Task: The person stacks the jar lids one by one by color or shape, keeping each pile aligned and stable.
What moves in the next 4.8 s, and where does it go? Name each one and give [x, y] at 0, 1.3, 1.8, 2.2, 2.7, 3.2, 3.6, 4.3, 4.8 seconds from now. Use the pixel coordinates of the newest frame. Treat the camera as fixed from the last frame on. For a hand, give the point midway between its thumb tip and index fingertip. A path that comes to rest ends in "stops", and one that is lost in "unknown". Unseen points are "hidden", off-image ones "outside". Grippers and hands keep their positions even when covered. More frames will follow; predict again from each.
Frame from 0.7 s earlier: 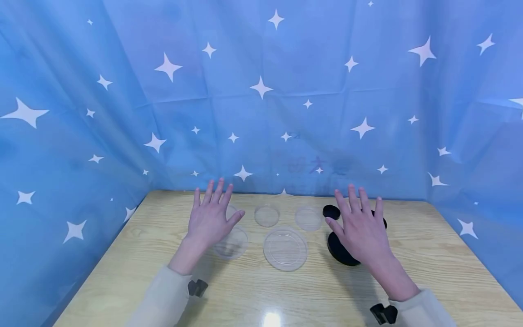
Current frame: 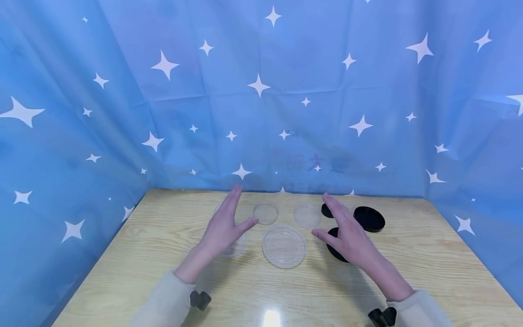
largest clear plastic lid: [284, 246] [284, 246] [283, 246] [283, 246] [282, 246] [283, 247] [286, 249] [280, 257] [265, 270]
left hand: [256, 202] [273, 239] [273, 241] [272, 242] [273, 241] [273, 245] [274, 247] [267, 255] [250, 269]
right hand: [325, 214] [308, 249] [306, 248] [306, 247] [305, 246] [305, 248] [307, 248] [303, 258] [288, 271]

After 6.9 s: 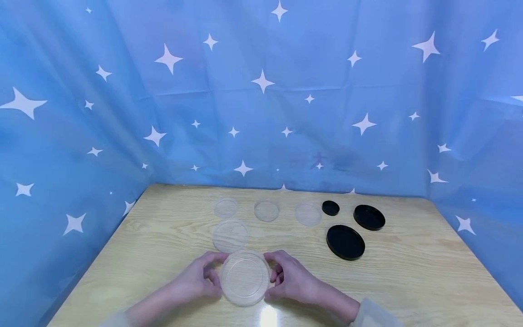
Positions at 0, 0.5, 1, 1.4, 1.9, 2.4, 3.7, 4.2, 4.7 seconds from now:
left hand: [231, 274] [222, 257] [216, 239] [212, 233] [214, 233] [218, 233] [223, 237] stops
right hand: [271, 274] [277, 249] [273, 234] [263, 229] [255, 230] [254, 232] stops

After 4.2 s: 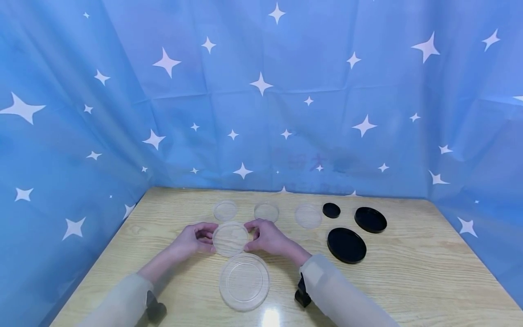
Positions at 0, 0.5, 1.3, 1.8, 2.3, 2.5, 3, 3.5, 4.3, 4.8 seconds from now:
medium-large clear plastic lid: [230, 239] [232, 238] [239, 247] [242, 270] [242, 277] [242, 279] [244, 278] stops
left hand: [222, 239] [223, 238] [228, 249] [231, 269] [232, 276] [232, 276] [235, 277] [235, 276] [234, 268] [230, 253]
right hand: [250, 238] [251, 235] [261, 247] [263, 267] [264, 276] [265, 278] [267, 277] [267, 277] [268, 266] [270, 251]

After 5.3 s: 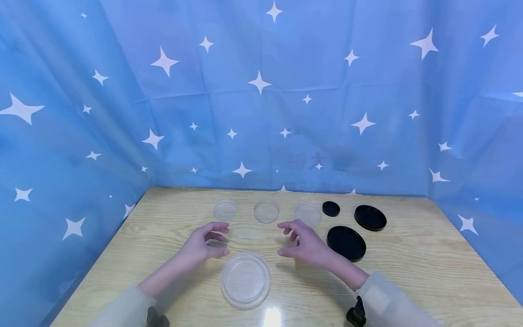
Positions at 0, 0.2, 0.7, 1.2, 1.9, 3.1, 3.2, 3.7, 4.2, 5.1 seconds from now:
frosted translucent plastic lid: [308, 213] [308, 213] [308, 213] [308, 213] [308, 213] [309, 214] [308, 214] [308, 212] [309, 210] [292, 212]
left hand: [235, 238] [245, 235] [285, 216] [301, 209] [305, 213] [305, 211] [305, 211] [303, 208] [303, 209] [287, 211]
right hand: [285, 238] [293, 233] [317, 213] [331, 210] [327, 214] [324, 215] [324, 215] [323, 213] [326, 210] [310, 212]

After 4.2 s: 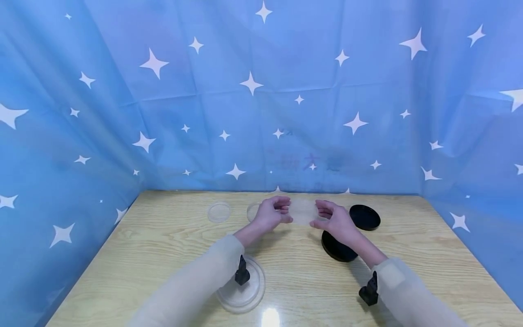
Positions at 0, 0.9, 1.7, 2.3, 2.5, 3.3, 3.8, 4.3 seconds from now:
frosted translucent plastic lid: [302, 211] [286, 213] [269, 217] [257, 232] [250, 240] [237, 265] [237, 275] [238, 277]
left hand: [297, 210] [281, 212] [264, 217] [249, 232] [242, 241] [229, 267] [230, 276] [232, 278]
right hand: [320, 211] [304, 213] [289, 216] [275, 231] [269, 239] [254, 265] [252, 274] [254, 276]

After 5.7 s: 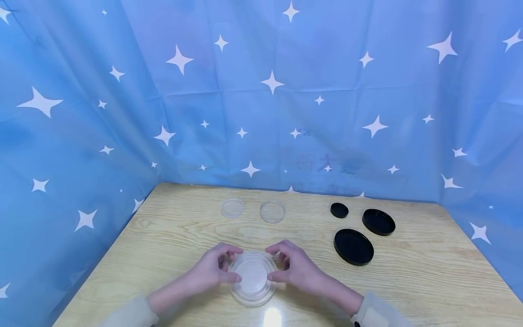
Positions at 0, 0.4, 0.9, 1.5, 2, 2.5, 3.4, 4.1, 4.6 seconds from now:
small clear plastic lid: [272, 212] [272, 212] [272, 212] [272, 212] [272, 212] [274, 213] [274, 219] [273, 222] [269, 222]
left hand: [248, 266] [252, 246] [263, 213] [271, 206] [269, 208] [270, 210] [271, 218] [271, 219] [265, 221]
right hand: [272, 265] [274, 247] [289, 217] [292, 210] [291, 209] [287, 213] [288, 219] [288, 219] [284, 221]

